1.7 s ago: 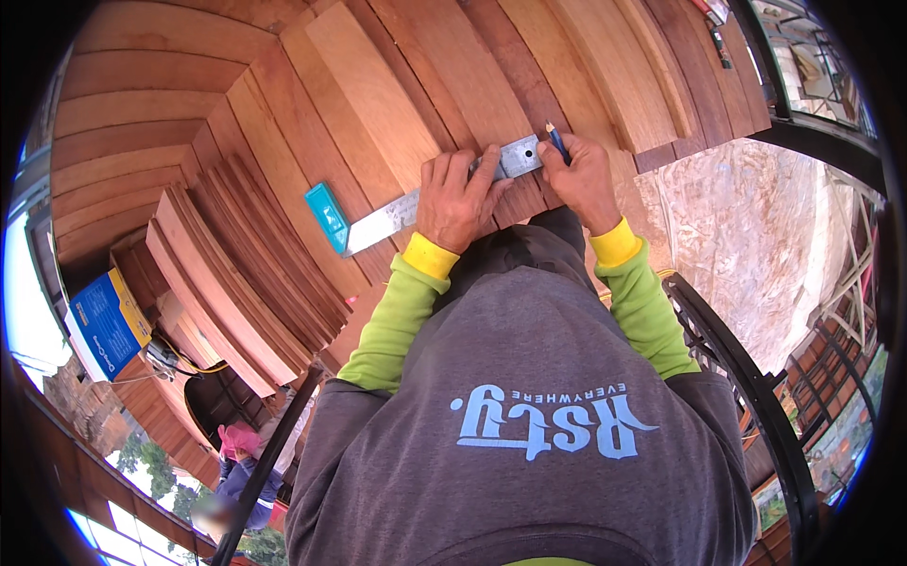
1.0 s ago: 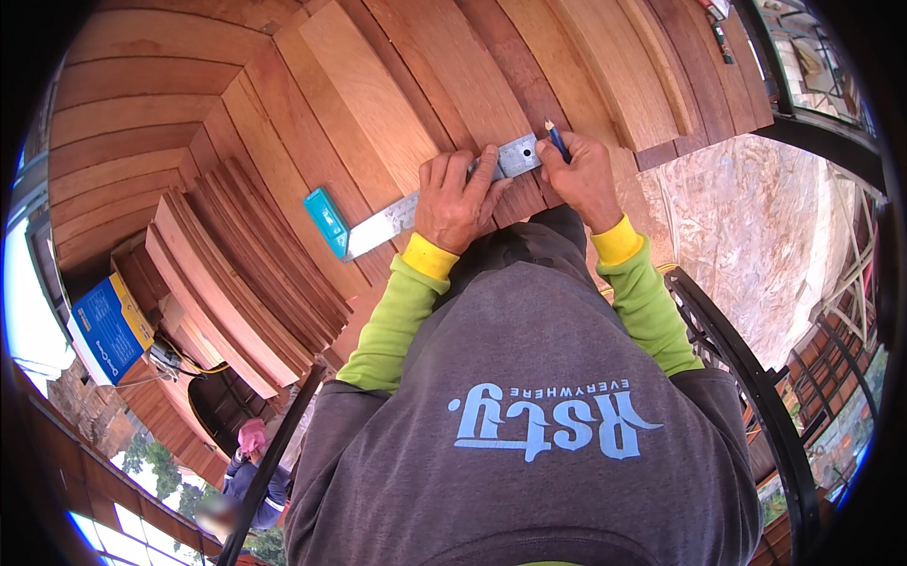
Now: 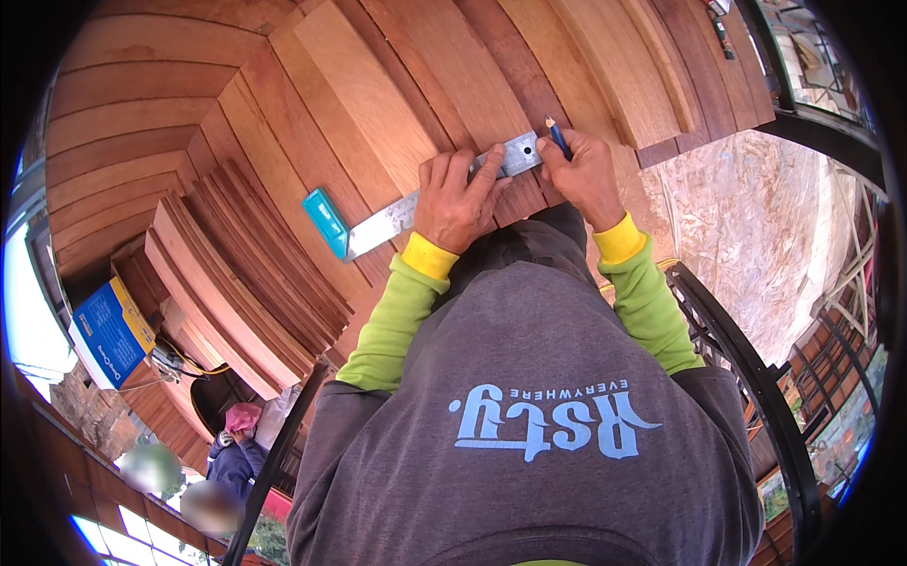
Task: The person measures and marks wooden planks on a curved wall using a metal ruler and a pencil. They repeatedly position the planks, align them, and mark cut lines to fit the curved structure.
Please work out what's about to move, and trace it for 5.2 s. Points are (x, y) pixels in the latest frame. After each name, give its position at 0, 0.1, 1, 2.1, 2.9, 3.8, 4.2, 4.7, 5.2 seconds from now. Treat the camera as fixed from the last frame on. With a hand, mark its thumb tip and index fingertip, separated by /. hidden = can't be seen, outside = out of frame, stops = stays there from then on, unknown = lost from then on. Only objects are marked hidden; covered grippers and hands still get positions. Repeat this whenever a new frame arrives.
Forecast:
blue pencil: (558, 137) (559, 138) (557, 132) (573, 119) (563, 141) (551, 136) (543, 134) stops
left hand: (503, 186)/(501, 150) (504, 186)/(502, 150) (504, 183)/(505, 147) (512, 177)/(517, 141) stops
right hand: (542, 144)/(543, 154) (543, 145)/(543, 154) (543, 137)/(548, 152) (576, 128)/(566, 105) (561, 138)/(555, 127) (550, 141)/(545, 126) stops

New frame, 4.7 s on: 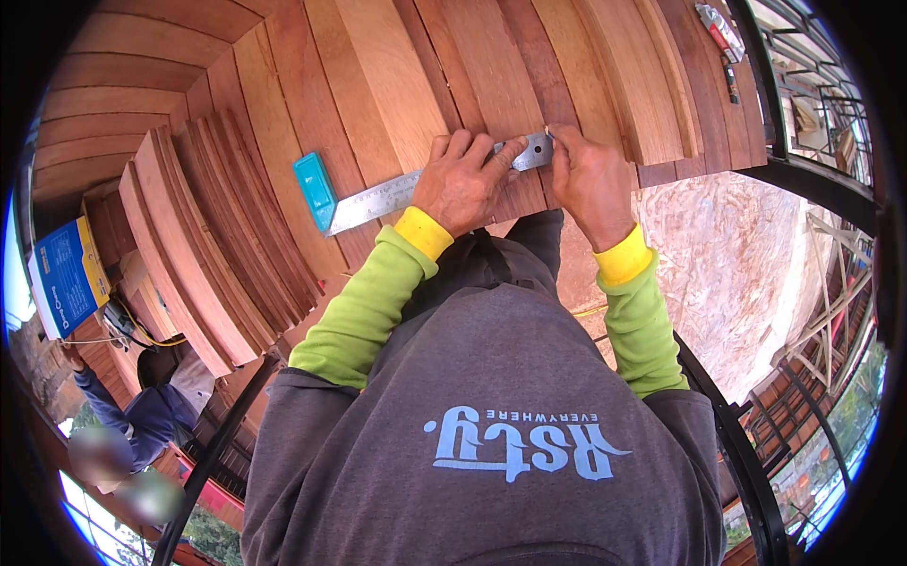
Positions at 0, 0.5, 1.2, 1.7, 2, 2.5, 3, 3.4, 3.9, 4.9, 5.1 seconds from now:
blue pencil: (553, 137) (553, 136) (594, 141) (587, 145) (589, 148) (589, 149) (595, 148) (595, 146) (590, 149) (697, 162) (691, 140)
left hand: (509, 177)/(522, 140) (507, 177)/(522, 140) (505, 179)/(520, 142) (500, 176)/(519, 143) (501, 181)/(519, 148) (534, 132)/(496, 88) (542, 100)/(482, 38) (533, 90)/(449, 33) (526, 96)/(454, 44) (630, 130)/(587, 133) (629, 132)/(583, 133)
right hand: (555, 145)/(556, 132) (556, 145)/(556, 134) (593, 153)/(591, 144) (583, 152)/(586, 141) (584, 153)/(588, 142) (581, 152)/(584, 139) (588, 151)/(589, 140) (589, 150)/(590, 137) (582, 154)/(586, 140) (690, 146)/(699, 137) (678, 129)/(689, 121)

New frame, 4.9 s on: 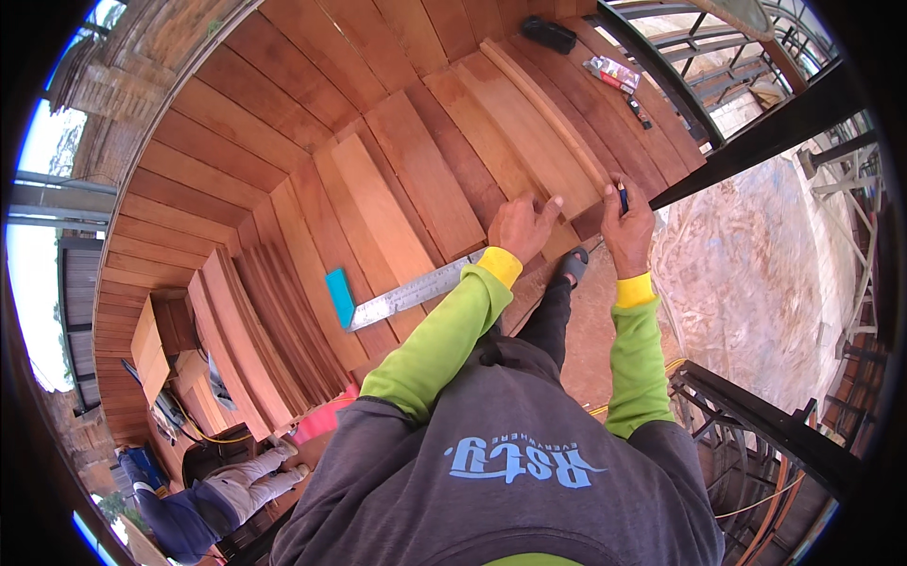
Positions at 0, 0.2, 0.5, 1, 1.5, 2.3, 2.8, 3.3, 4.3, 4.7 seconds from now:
blue pencil: (622, 197) (612, 181) (617, 178) (622, 178) (627, 167) (653, 222) (599, 246) (597, 235) (573, 285) (525, 264)
reddish-brown wooden plank: (556, 110) (556, 110) (556, 110) (550, 110) (573, 104) (548, 103) (469, 114) (442, 140) (462, 195) (435, 180)
left hand: (558, 199)/(532, 216) (559, 201)/(530, 218) (547, 200)/(525, 217) (538, 201)/(523, 210) (532, 201)/(517, 210) (528, 172)/(541, 174) (496, 161)/(492, 137) (451, 158)/(449, 142) (469, 201)/(472, 191) (435, 183)/(441, 178)
right hand: (609, 187)/(616, 175) (595, 178)/(607, 167) (604, 171)/(617, 173) (598, 172)/(613, 174) (616, 165)/(626, 170) (643, 211)/(627, 227) (582, 239)/(569, 233) (584, 226)/(562, 224) (543, 287)/(549, 253) (501, 268)/(503, 230)

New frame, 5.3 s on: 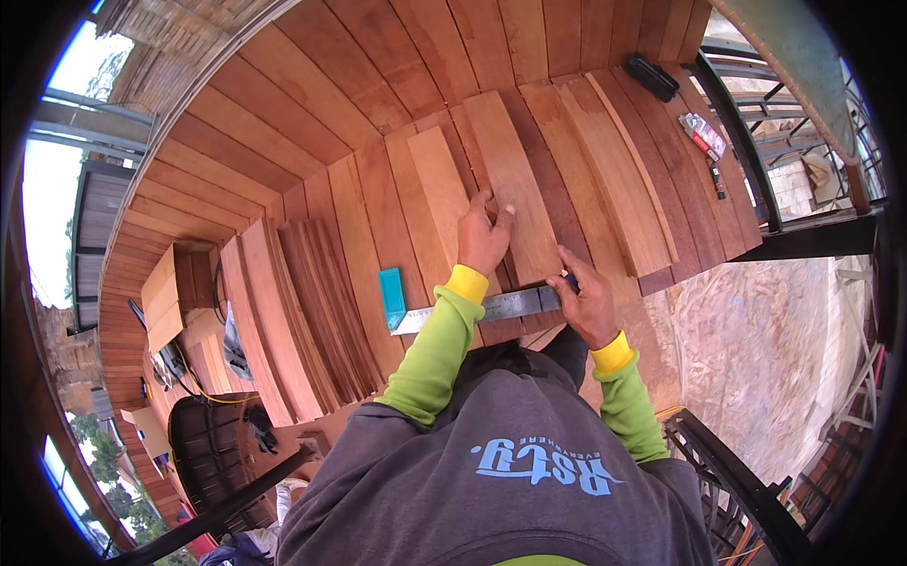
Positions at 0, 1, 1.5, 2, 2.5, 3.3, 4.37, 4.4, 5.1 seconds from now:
blue pencil: (570, 280) (563, 271) (590, 269) (576, 270) (575, 273) (588, 298) (576, 283) stops
left hand: (510, 211)/(489, 201) (526, 284)/(510, 244) (529, 280)/(507, 244) (527, 280)/(504, 235) (530, 279)/(503, 229) (522, 321)/(511, 291) (511, 280)/(505, 277) stops
right hand: (553, 278)/(561, 249) (551, 274)/(557, 243) (575, 269)/(578, 254) (566, 270)/(564, 258) (563, 274)/(564, 256) (571, 295)/(572, 301) (560, 280)/(559, 287) stops

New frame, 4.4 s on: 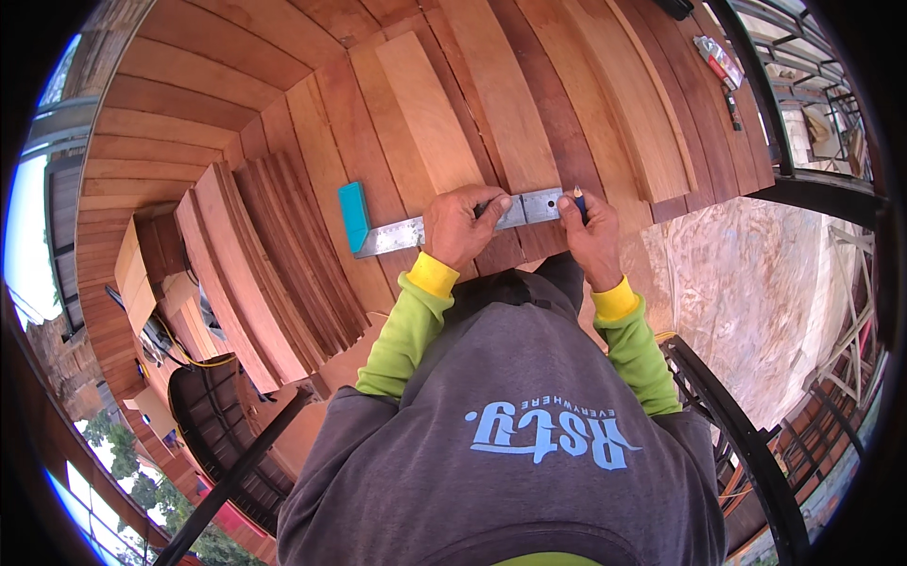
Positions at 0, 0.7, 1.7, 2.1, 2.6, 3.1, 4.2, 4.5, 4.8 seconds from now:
blue pencil: (580, 204) (580, 199) (582, 200) (582, 197) (589, 182) (572, 193) (568, 185) stops
right hand: (562, 200)/(559, 207) (563, 197)/(560, 206) (564, 196)/(561, 206) (563, 194)/(561, 207) (590, 188)/(586, 175) (570, 199)/(575, 196) (570, 191)/(576, 193) stops

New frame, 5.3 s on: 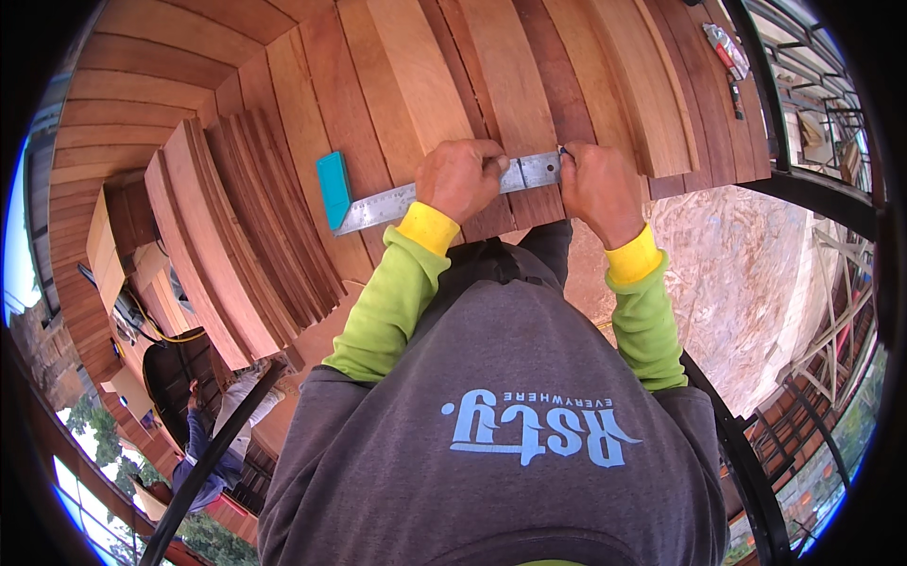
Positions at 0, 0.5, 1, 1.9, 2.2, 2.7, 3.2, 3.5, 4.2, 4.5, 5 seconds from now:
metal try square with teal handle: (407, 200) (408, 199) (405, 202) (440, 239) (443, 242) (438, 247) (411, 254) stops
blue pencil: (564, 151) (564, 153) (587, 152) (589, 209) (624, 208) (691, 161) (734, 156) (644, 148) (602, 199) (587, 185) (581, 158)
reddish-brown wooden plank: (676, 78) (676, 78) (676, 78) (676, 78) (676, 78) (669, 57) (709, 51) (669, 72) (533, 71) (516, 54) (513, 44)
left hand: (500, 162)/(498, 156) (501, 162)/(499, 156) (497, 161)/(494, 158) (535, 219)/(521, 194) (535, 234)/(535, 200) (533, 220)/(529, 192) (597, 161)/(582, 152) (653, 104)/(652, 104) (533, 139)/(534, 121) (514, 117)/(515, 99) (505, 162)/(497, 121)
right hand: (566, 158)/(571, 162) (567, 157)/(572, 163) (591, 163)/(588, 152) (576, 204)/(581, 204) (612, 201)/(615, 198) (679, 150)/(688, 146) (723, 128)/(732, 131) (635, 151)/(652, 145) (580, 181)/(584, 162) (563, 176)/(567, 149) (559, 147)/(561, 129)

